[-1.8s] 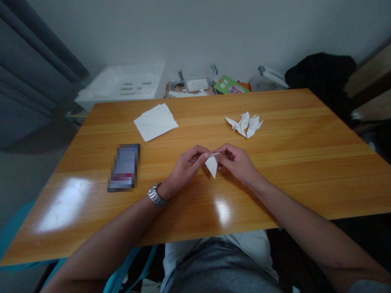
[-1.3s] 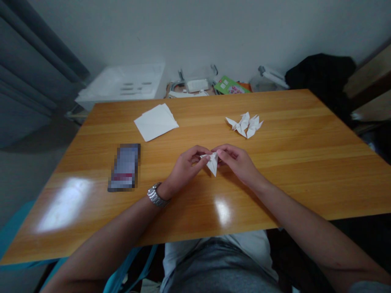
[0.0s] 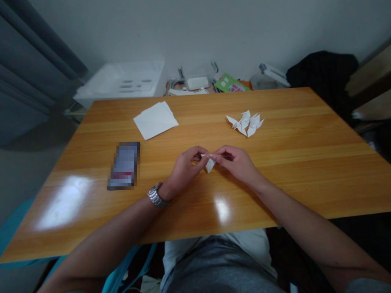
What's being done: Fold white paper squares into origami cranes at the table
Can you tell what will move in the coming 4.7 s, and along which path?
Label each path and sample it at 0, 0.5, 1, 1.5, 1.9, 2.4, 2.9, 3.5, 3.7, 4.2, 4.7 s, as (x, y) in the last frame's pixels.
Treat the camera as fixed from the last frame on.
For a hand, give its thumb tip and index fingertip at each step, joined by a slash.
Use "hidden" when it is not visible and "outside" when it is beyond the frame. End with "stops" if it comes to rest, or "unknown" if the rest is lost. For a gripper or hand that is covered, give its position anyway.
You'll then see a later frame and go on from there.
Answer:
partly folded white origami paper: (210, 163) (211, 163) (212, 160) (210, 160) (211, 161) (209, 163) (212, 161) (208, 153) (209, 151) (206, 155) (209, 157)
left hand: (211, 156)/(209, 157) (211, 154)/(208, 158) (209, 154)/(211, 155) (209, 154)/(207, 155) (210, 155)/(207, 156) (212, 158)/(209, 159) (210, 156)/(208, 157) (205, 145)/(205, 151) (208, 145)/(206, 149) (208, 151)/(203, 152) (209, 156)/(205, 149)
right hand: (212, 157)/(213, 159) (214, 156)/(216, 159) (215, 155)/(216, 157) (215, 155)/(212, 157) (216, 155)/(215, 157) (213, 158)/(213, 160) (215, 154)/(216, 158) (213, 145)/(213, 151) (212, 143)/(213, 149) (210, 155)/(209, 147) (211, 157)/(210, 152)

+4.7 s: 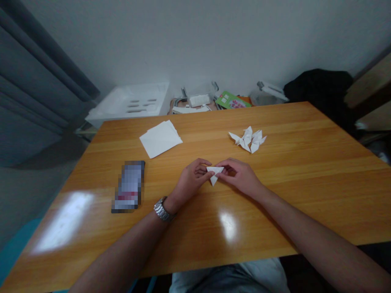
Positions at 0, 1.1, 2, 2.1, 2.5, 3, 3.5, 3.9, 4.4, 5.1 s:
left hand: (214, 173)/(210, 166) (215, 181)/(215, 166) (212, 178)/(212, 173) (210, 180)/(213, 169) (210, 179)/(213, 169) (209, 179)/(213, 169) (209, 179)/(213, 169) (212, 180)/(215, 179) (211, 180)/(215, 179) (215, 187)/(216, 181)
right hand: (216, 174)/(216, 169) (220, 167)/(219, 165) (221, 175)/(214, 170) (221, 175)/(214, 171) (220, 173)/(221, 173) (225, 174)/(224, 176) (224, 176)/(221, 179) (223, 187)/(220, 181) (224, 186)/(221, 183) (223, 184)/(222, 185)

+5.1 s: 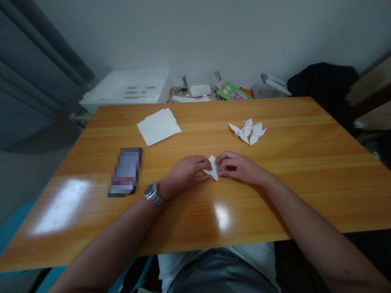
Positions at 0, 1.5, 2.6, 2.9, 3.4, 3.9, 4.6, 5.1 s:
partly folded white origami paper: (213, 168) (214, 170) (214, 170) (214, 169) (214, 167) (214, 167) (213, 159) (213, 156)
left hand: (211, 177)/(213, 172) (210, 177)/(212, 172) (212, 178)/(212, 173) (214, 174)/(212, 168) (209, 169)/(211, 164) (209, 163)/(209, 162) (207, 157)/(206, 157) (209, 152)/(207, 149)
right hand: (220, 174)/(219, 176) (220, 179)/(217, 177) (218, 172)/(218, 175) (219, 167)/(219, 169) (216, 179)/(211, 164) (218, 163)/(216, 166) (217, 158)/(219, 159) (216, 158)/(217, 153)

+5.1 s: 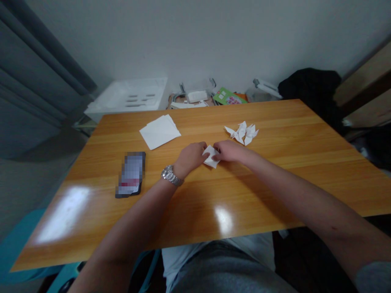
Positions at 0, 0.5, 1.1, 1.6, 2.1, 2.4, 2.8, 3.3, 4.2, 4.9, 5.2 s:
partly folded white origami paper: (211, 157) (211, 158) (211, 163) (210, 162) (209, 162) (209, 162) (211, 161) (212, 162) (214, 168) (216, 167) (216, 173)
left hand: (207, 154)/(205, 151) (205, 154)/(207, 150) (205, 158)/(203, 155) (205, 160)/(207, 157) (208, 157)/(207, 157) (207, 155)/(207, 156) (210, 158)/(210, 155) (207, 162)/(212, 157) (209, 161)/(209, 165) (211, 162)/(209, 165) (212, 164)/(212, 165)

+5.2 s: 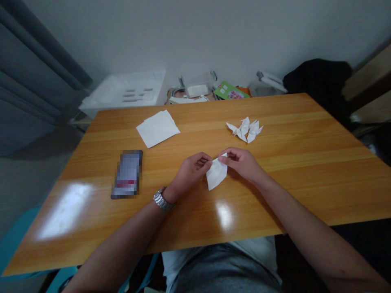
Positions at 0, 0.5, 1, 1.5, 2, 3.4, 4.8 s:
left hand: (213, 163)/(212, 164) (213, 164)/(211, 166) (216, 165)/(213, 168) (215, 164)/(213, 167) (216, 165)/(213, 163) (214, 165)/(213, 161) (210, 157)/(210, 154)
right hand: (218, 159)/(219, 159) (218, 158)/(216, 162) (215, 164)/(216, 165) (219, 157)/(220, 167) (220, 158)/(220, 160) (217, 166)/(217, 165) (215, 169)/(218, 172)

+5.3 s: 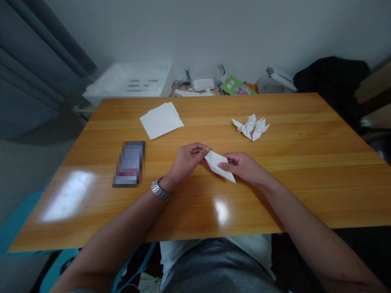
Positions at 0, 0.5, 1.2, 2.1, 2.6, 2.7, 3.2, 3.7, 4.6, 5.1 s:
left hand: (211, 150)/(210, 152) (209, 145)/(211, 151) (211, 154)/(210, 156) (217, 160)/(215, 163) (218, 162)/(217, 164) (216, 160)/(215, 162) (213, 158)/(212, 162) (209, 154)/(214, 151) (218, 161)/(216, 162) (214, 158)/(212, 160)
right hand: (217, 166)/(219, 168) (218, 166)/(221, 169) (219, 163)/(222, 166) (219, 161)/(219, 166) (220, 159)/(220, 163) (223, 157)/(222, 161) (224, 157)/(223, 160) (225, 157)/(224, 160) (222, 161)/(221, 163) (224, 157)/(223, 159)

